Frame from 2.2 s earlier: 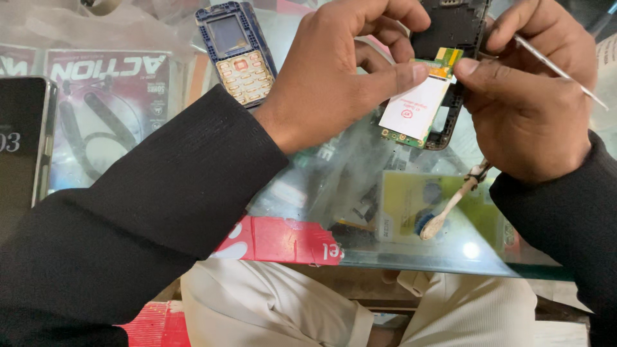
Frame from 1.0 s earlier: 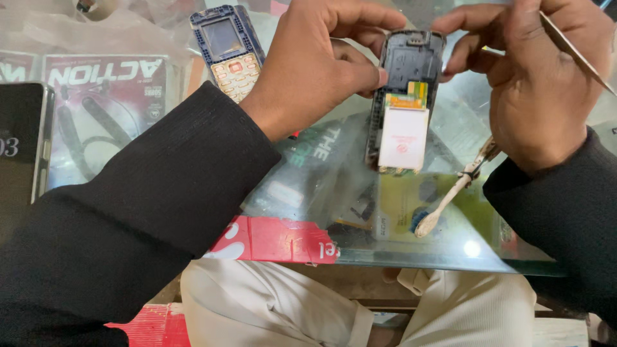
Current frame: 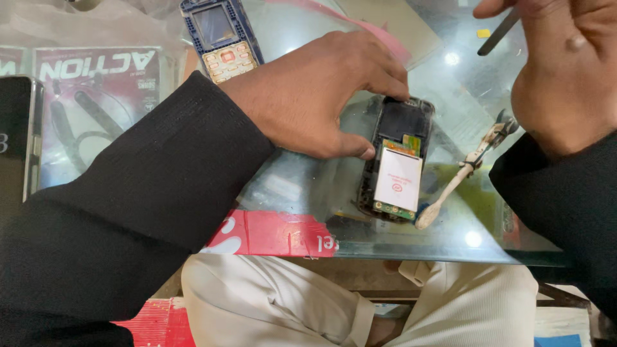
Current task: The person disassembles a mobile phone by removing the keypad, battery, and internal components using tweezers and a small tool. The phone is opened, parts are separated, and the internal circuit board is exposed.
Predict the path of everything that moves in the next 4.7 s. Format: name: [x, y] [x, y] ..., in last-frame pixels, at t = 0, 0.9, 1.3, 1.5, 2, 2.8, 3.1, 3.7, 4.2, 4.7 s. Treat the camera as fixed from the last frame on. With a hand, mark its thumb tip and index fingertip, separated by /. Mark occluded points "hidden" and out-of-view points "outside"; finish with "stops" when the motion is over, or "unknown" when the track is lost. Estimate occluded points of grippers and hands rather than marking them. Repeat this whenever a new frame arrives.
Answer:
black phone housing: [397, 154] [412, 121] [416, 111] [420, 108] [422, 113] [421, 114] [422, 113] [419, 131] [423, 132] [423, 127]
green circuit board with display: [399, 178] [442, 131] [451, 114] [455, 112] [455, 111] [455, 112] [455, 112] [455, 140] [458, 140] [444, 130]
metal tweezers: [501, 31] [536, 25] [502, 6] [494, 58] [468, 242] [447, 216] [451, 214] [490, 229] [462, 233] [475, 128]
dark grey plastic speaker cover: [403, 120] [390, 94] [390, 92] [392, 91] [390, 100] [390, 100] [390, 99] [396, 115] [398, 117] [402, 113]
left hand: [363, 147]/[399, 91] [379, 126]/[406, 55] [372, 121]/[401, 61] [373, 117]/[402, 57] [374, 131]/[396, 70] [372, 131]/[396, 71] [375, 134]/[400, 77] [374, 142]/[409, 88] [377, 143]/[413, 88] [380, 141]/[413, 84]
right hand: [503, 6]/[486, 24] [461, 76]/outside [537, 39]/[515, 35] [557, 56]/[545, 46] [442, 205]/[448, 196] [421, 178]/[427, 174] [418, 172]/[419, 158] [462, 186]/[462, 178] [436, 188]/[441, 182] [502, 114]/[482, 121]

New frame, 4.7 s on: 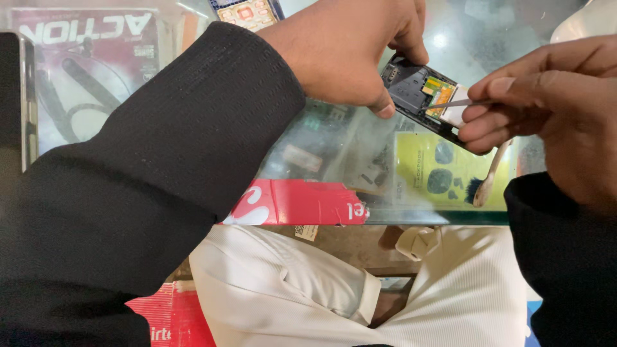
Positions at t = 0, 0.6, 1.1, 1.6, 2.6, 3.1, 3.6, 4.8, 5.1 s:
black phone housing: [431, 100] [434, 99] [439, 87] [443, 80] [449, 101] [445, 128] [411, 121] [422, 97] [424, 93]
green circuit board with display: [453, 102] [466, 104] [461, 111] [452, 108] [453, 132] [451, 159] [418, 150] [440, 126] [446, 118]
metal tweezers: [482, 101] [531, 91] outside outside outside outside [597, 81] [515, 49] [509, 30]
dark grey plastic speaker cover: [409, 87] [408, 83] [416, 62] [429, 53] [443, 71] [441, 95] [405, 87] [393, 77] [393, 74]
left hand: [387, 116]/[421, 57] [386, 113]/[418, 55] [391, 95]/[445, 26] [381, 74]/[449, 27] [399, 85]/[473, 46] [399, 106]/[485, 69] [360, 96]/[445, 55] [358, 105]/[405, 43] [357, 105]/[402, 40]
right hand: [510, 85]/[488, 94] [573, 144]/[551, 131] outside/[597, 129] outside/[579, 122] outside/[584, 105] outside/[604, 95] outside/[602, 83] [492, 54]/[481, 62] [489, 43]/[469, 45]

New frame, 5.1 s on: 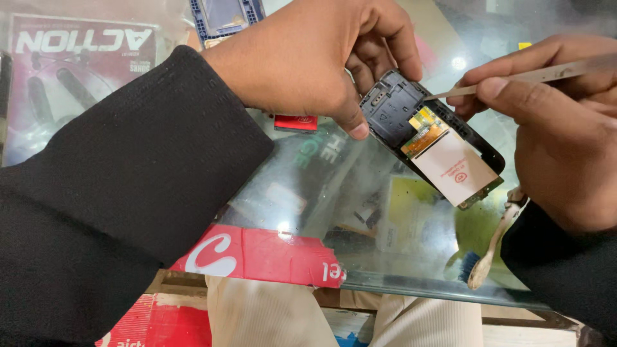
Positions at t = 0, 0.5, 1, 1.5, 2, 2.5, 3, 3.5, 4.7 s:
black phone housing: [429, 133] [436, 118] [439, 119] [441, 119] [449, 120] [459, 110] [465, 101] [460, 108] [461, 98]
green circuit board with display: [450, 162] [451, 150] [454, 152] [455, 153] [436, 149] [430, 129] [432, 120] [430, 134] [432, 124]
metal tweezers: [525, 78] [531, 69] [533, 64] [532, 60] [535, 56] [568, 49] [557, 82] [552, 100] [563, 107]
dark grey plastic speaker cover: [398, 110] [401, 97] [404, 98] [406, 98] hidden hidden hidden hidden hidden
left hand: [358, 137]/[410, 76] [364, 123]/[416, 66] [371, 121]/[419, 62] [376, 118]/[423, 64] [368, 111]/[431, 62] [363, 82]/[430, 41] [382, 76]/[443, 27] [393, 76]/[417, 48] [389, 87]/[421, 38]
right hand: [503, 89]/[481, 88] [497, 71]/[477, 73] [505, 61]/[484, 69] [505, 62]/[482, 64] [519, 58]/[492, 48] [536, 49]/[510, 67] [474, 81]/[498, 71] [469, 82]/[501, 70] [475, 66]/[510, 61]

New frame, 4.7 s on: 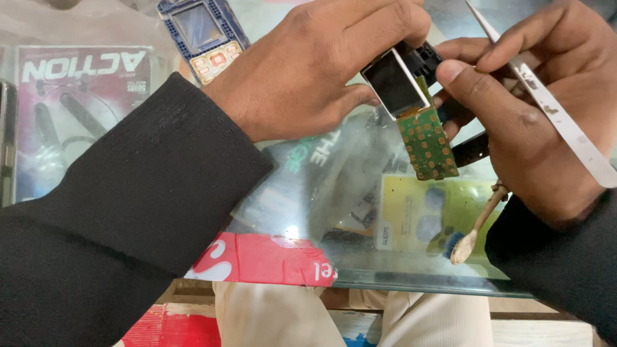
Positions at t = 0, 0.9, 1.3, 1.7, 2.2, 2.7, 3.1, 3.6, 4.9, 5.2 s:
black phone housing: [445, 96] [447, 72] [449, 70] [443, 70] [445, 71] [437, 76] [435, 58] [444, 49] [418, 70] [418, 86]
green circuit board with display: [418, 123] [422, 109] [424, 113] [432, 111] [433, 112] [421, 118] [419, 106] [431, 95] [419, 109] [420, 126]
metal tweezers: [545, 99] [561, 77] [565, 67] [561, 64] [557, 57] [541, 61] [545, 56] [557, 49] outside [557, 35]
dark grey plastic speaker cover: hidden [385, 91] [368, 88] [368, 88] [350, 58] [308, 44] [268, 30] stops
small round speaker: hidden [406, 43] [409, 42] [409, 45] [408, 47] [396, 54] [406, 28] [420, 12] [415, 29] [416, 44]
left hand: [376, 90]/[399, 43] [379, 103]/[369, 74] [372, 72]/[370, 63] [337, 61]/[341, 41] [342, 26]/[341, 28] [362, 7]/[318, 22] [411, 88]/[373, 100] [416, 69]/[402, 84] [399, 84]/outside [399, 101]/outside
right hand: [457, 64]/[491, 58] [482, 51]/[496, 41] [487, 56]/[507, 42] [488, 56]/[506, 44] [488, 55]/[501, 44] [476, 62]/[497, 38] [485, 69]/[510, 44] [492, 69]/[528, 44] [573, 38]/[518, 10] [540, 48]/[519, 44]

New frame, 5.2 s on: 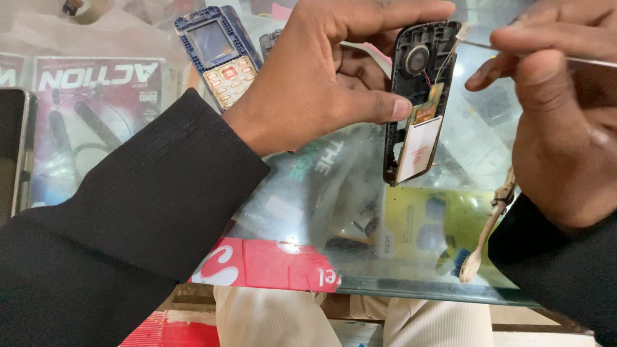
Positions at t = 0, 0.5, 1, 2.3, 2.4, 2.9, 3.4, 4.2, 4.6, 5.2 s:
black phone housing: [418, 99] [424, 115] [427, 127] [427, 144] [425, 146] [422, 133] [424, 127] [424, 125] [422, 114] [416, 102]
green circuit board with display: [420, 138] [426, 152] [430, 165] [429, 182] [429, 182] [425, 169] [430, 163] [429, 164] [424, 152] [421, 143]
metal tweezers: [550, 54] [535, 62] [539, 47] [545, 51] [535, 49] [533, 54] [517, 124] [543, 128] [551, 120] [543, 119]
small round speaker: [416, 60] [422, 75] [426, 88] [428, 106] [426, 107] [421, 96] [423, 83] [446, 106] [456, 101] [435, 105]
left hand: [400, 114]/[449, 10] [406, 129]/[448, 28] [416, 139]/[459, 40] [404, 145]/[458, 65] [411, 144]/[469, 63] [399, 133]/[454, 48] [414, 123]/[442, 50] [407, 124]/[431, 49] [403, 102]/[426, 39] [404, 93]/[418, 28]
right hand: [534, 65]/[514, 61] [502, 69]/[512, 60] [519, 56]/[502, 65] [511, 63]/[497, 66] [511, 61]/[493, 68] [527, 65]/[502, 72] [452, 114]/[475, 102] [459, 117]/[502, 99] [467, 115]/[512, 96] [463, 110]/[493, 87]

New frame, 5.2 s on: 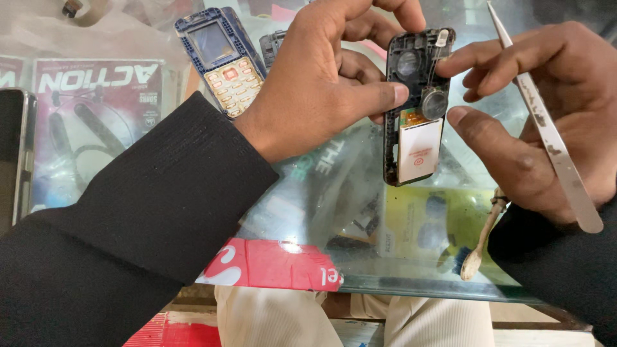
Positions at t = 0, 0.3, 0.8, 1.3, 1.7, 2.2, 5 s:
black phone housing: [415, 101] [412, 99] [411, 100] [415, 114] [418, 123] [415, 133] hidden
green circuit board with display: [420, 142] [415, 142] [414, 142] [415, 156] [411, 164] [410, 173] [396, 121]
metal tweezers: [542, 118] [523, 128] [518, 126] [552, 113] [566, 109] [580, 122] [547, 92]
small round speaker: [435, 104] [427, 103] [419, 98] [421, 114] [420, 126] [422, 141] [447, 123]
left hand: [404, 93]/[417, 27] [399, 88]/[411, 23] [396, 87]/[404, 22] [402, 101]/[419, 38] [395, 115]/[413, 53] [397, 115]/[422, 61] [354, 33]/[343, 20]
right hand: [462, 109]/[491, 86] [443, 115]/[478, 97] [435, 111]/[476, 96] [468, 95]/[511, 80] [471, 91]/[512, 77] [475, 98]/[527, 83] [485, 79]/[490, 83]

